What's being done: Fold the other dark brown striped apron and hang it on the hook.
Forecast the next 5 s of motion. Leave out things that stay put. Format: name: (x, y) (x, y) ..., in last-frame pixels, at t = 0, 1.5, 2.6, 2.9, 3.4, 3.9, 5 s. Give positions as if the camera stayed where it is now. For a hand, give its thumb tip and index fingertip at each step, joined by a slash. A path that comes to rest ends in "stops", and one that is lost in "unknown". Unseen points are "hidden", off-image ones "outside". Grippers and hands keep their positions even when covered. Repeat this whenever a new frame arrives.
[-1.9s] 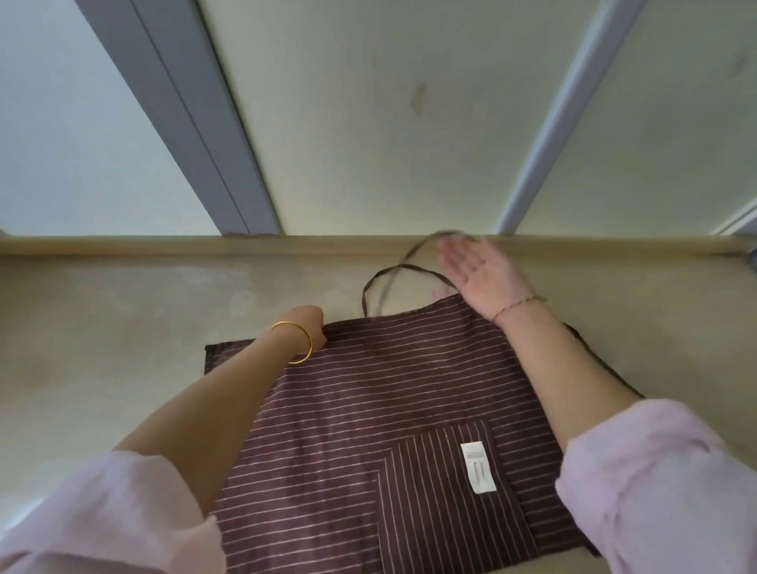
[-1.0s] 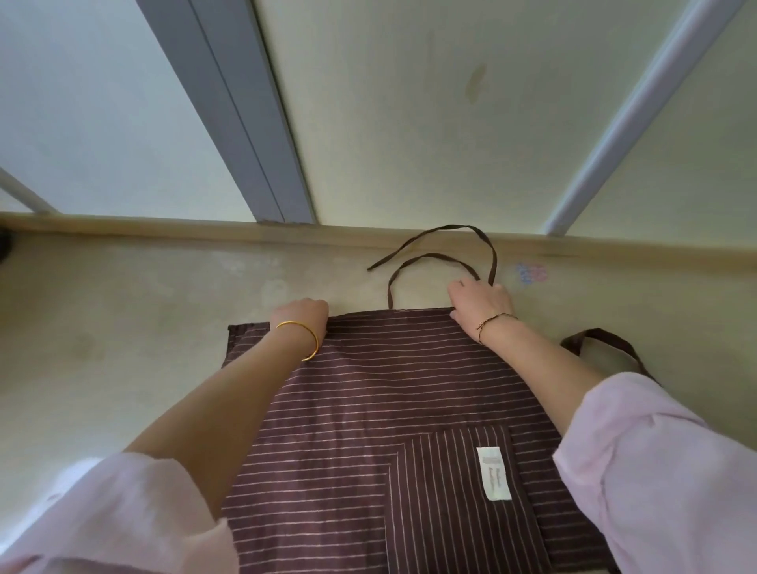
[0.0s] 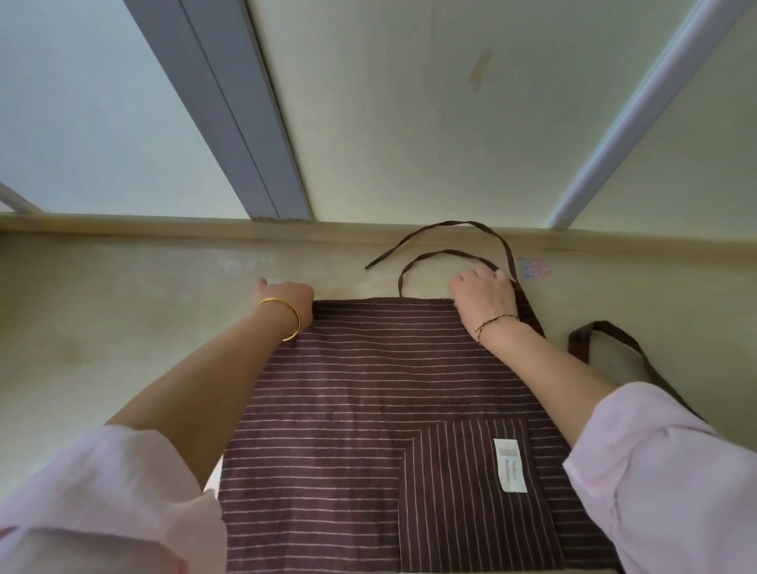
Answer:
dark brown striped apron: (408, 428) (384, 415) (405, 415) (423, 414) (465, 464) (457, 465) (470, 483)
left hand: (299, 303)/(303, 302) (387, 299)/(398, 282) (546, 369)/(563, 360) (575, 403)/(569, 398) (619, 483)/(556, 528) (604, 527)/(580, 509) (575, 470)/(577, 452)
right hand: (462, 290)/(457, 287) (479, 281)/(479, 287) (694, 397)/(676, 374) (662, 431)/(678, 423) (731, 441)/(733, 449) (694, 494)/(676, 477) (727, 460)/(728, 473)

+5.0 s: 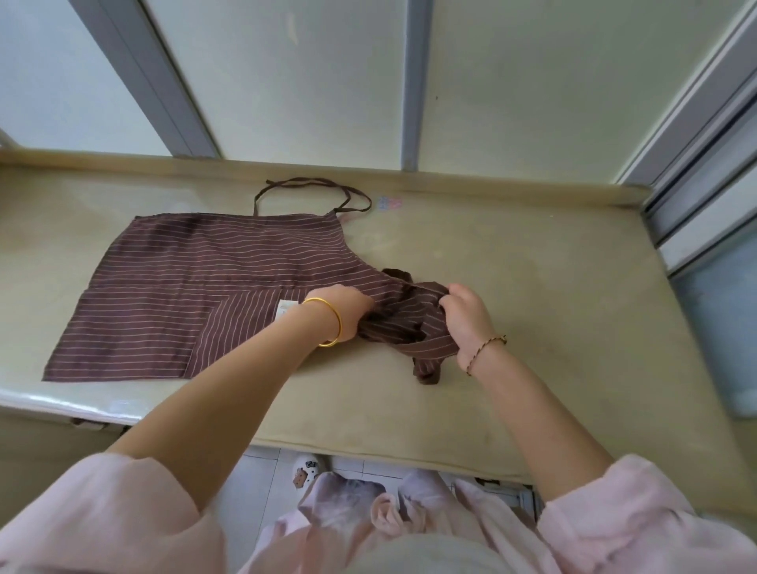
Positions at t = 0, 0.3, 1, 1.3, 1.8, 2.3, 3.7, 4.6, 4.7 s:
dark brown striped apron: (242, 293) (243, 294) (228, 292) (231, 283) (253, 290) (245, 287) (283, 292) (311, 275) (313, 271)
left hand: (347, 315)/(363, 312) (333, 307)/(342, 311) (316, 289)/(312, 295) (314, 311)/(321, 311) (380, 353)/(375, 332) (365, 323)/(368, 308) (478, 307)/(475, 307) (568, 264)/(555, 271) (588, 243)/(580, 247)
right hand: (439, 299)/(432, 303) (485, 318)/(481, 313) (515, 300)/(520, 302) (549, 184)/(555, 172) (465, 313)/(460, 319) (458, 282)/(458, 273) (550, 288)/(544, 290) (511, 297)/(511, 310) (510, 298)/(514, 313)

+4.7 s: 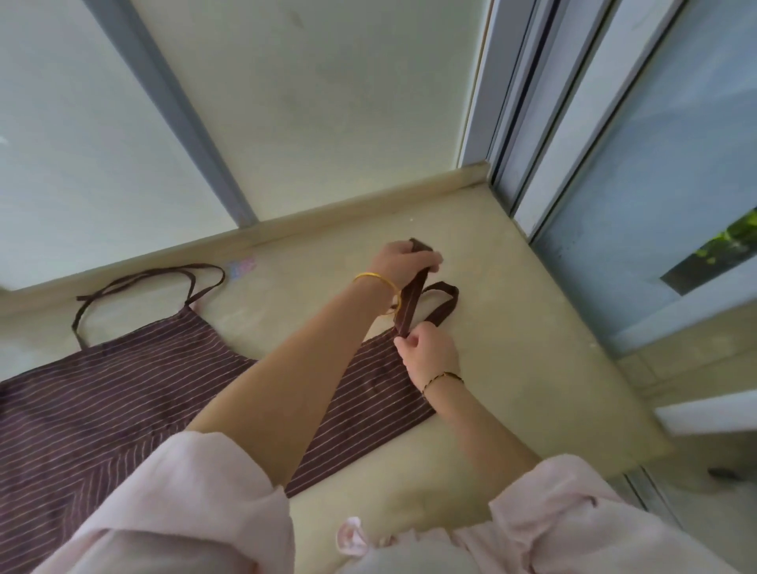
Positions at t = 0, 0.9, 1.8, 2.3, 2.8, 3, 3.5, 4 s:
dark brown striped apron: (154, 420) (92, 453) (114, 457) (118, 454) (135, 448) (152, 448) (166, 446) (117, 385)
left hand: (443, 259)/(438, 266) (332, 198)/(323, 213) (260, 399)/(250, 405) (257, 397)/(248, 402) (248, 410)/(233, 414) (155, 378)/(156, 372) (55, 373)/(64, 349) (13, 322)/(12, 311)
right hand: (398, 332)/(408, 343) (404, 341)/(416, 335) (352, 347)/(347, 337) (363, 349)/(383, 345) (370, 348)/(375, 315) (295, 326)/(280, 308) (195, 321)/(184, 307) (172, 253)/(172, 256)

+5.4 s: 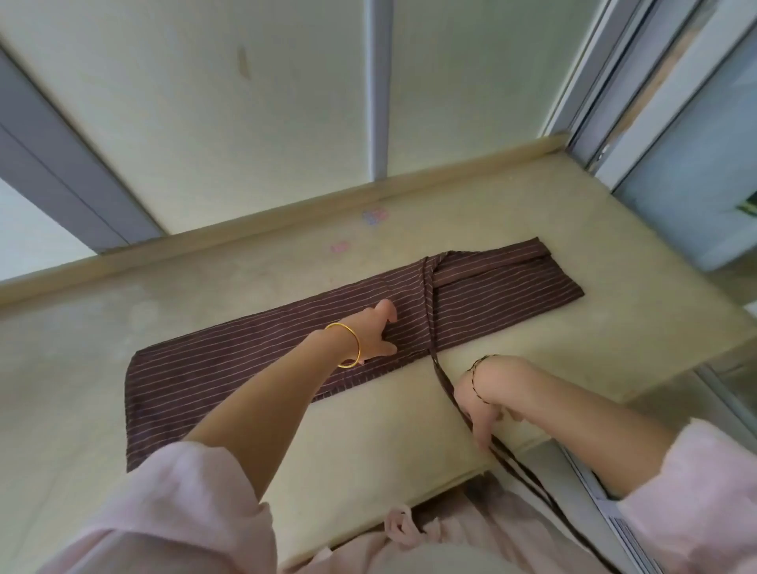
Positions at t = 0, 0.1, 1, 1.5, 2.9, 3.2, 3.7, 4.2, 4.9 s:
dark brown striped apron: (355, 317) (355, 317) (383, 320) (420, 303) (412, 311) (411, 320) (416, 324) (419, 320) (441, 321)
left hand: (394, 346)/(393, 320) (395, 354)/(394, 347) (171, 389)/(144, 399) (401, 228)/(388, 224) (338, 307)/(323, 308) (336, 320)/(318, 332) (356, 316)/(332, 332) (365, 331)/(380, 322) (380, 334)/(387, 333)
right hand: (480, 450)/(493, 422) (460, 403)/(475, 389) (337, 371)/(341, 304) (414, 317)/(404, 257) (490, 266)/(492, 278) (494, 271)/(502, 276) (437, 325)/(420, 321) (456, 349)/(436, 343) (456, 341)/(464, 333)

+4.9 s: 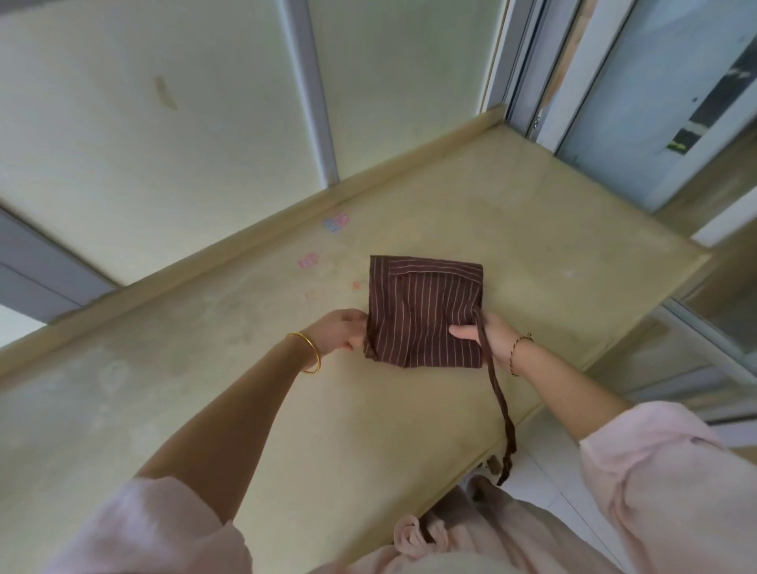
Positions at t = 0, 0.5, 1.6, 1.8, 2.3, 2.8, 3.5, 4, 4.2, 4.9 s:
dark brown striped apron: (423, 312) (426, 321) (424, 328) (423, 328) (418, 331) (400, 258) (392, 351) (381, 347) stops
left hand: (368, 339)/(374, 336) (387, 334)/(370, 333) (412, 279)/(405, 261) (403, 274)/(393, 263) (396, 295)/(387, 272) (370, 234)/(361, 220) (368, 367)/(362, 350) (346, 329)/(331, 339) (350, 320)/(344, 299) (372, 317)/(380, 307)
right hand: (443, 329)/(448, 319) (459, 326)/(459, 326) (449, 290)/(454, 278) (443, 280)/(446, 269) (432, 299)/(447, 283) (417, 216)/(413, 205) (420, 344)/(418, 334) (405, 315)/(423, 313) (402, 320)/(431, 307) (450, 321)/(450, 321)

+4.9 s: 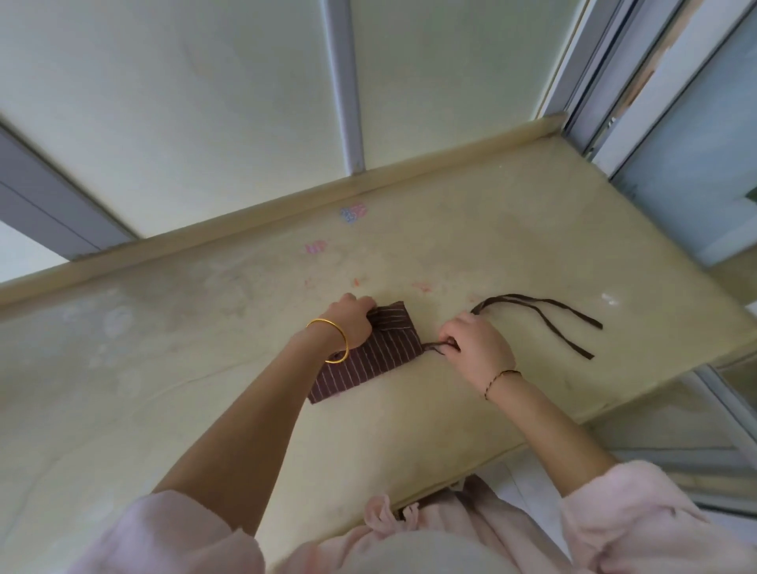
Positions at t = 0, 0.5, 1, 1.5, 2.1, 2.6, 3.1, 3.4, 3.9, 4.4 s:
dark brown striped apron: (367, 353) (370, 345) (383, 315) (367, 302) (382, 293) (388, 323) (384, 300) (402, 257) (378, 337) (378, 341)
left hand: (362, 320)/(373, 310) (358, 313)/(373, 313) (368, 292)/(383, 295) (343, 295)/(356, 288) (337, 301)/(340, 308) (363, 284)/(370, 284) (364, 278)/(362, 277) (354, 261)/(359, 255) (346, 323)/(355, 318) (318, 320)/(307, 336)
right hand: (440, 342)/(440, 340) (401, 271)/(386, 269) (378, 272)/(377, 247) (387, 263)/(396, 285) (386, 276)/(398, 259) (379, 308)/(374, 288) (395, 281)/(399, 286) (402, 315)/(394, 325) (402, 301)/(406, 310) (380, 322)/(396, 309)

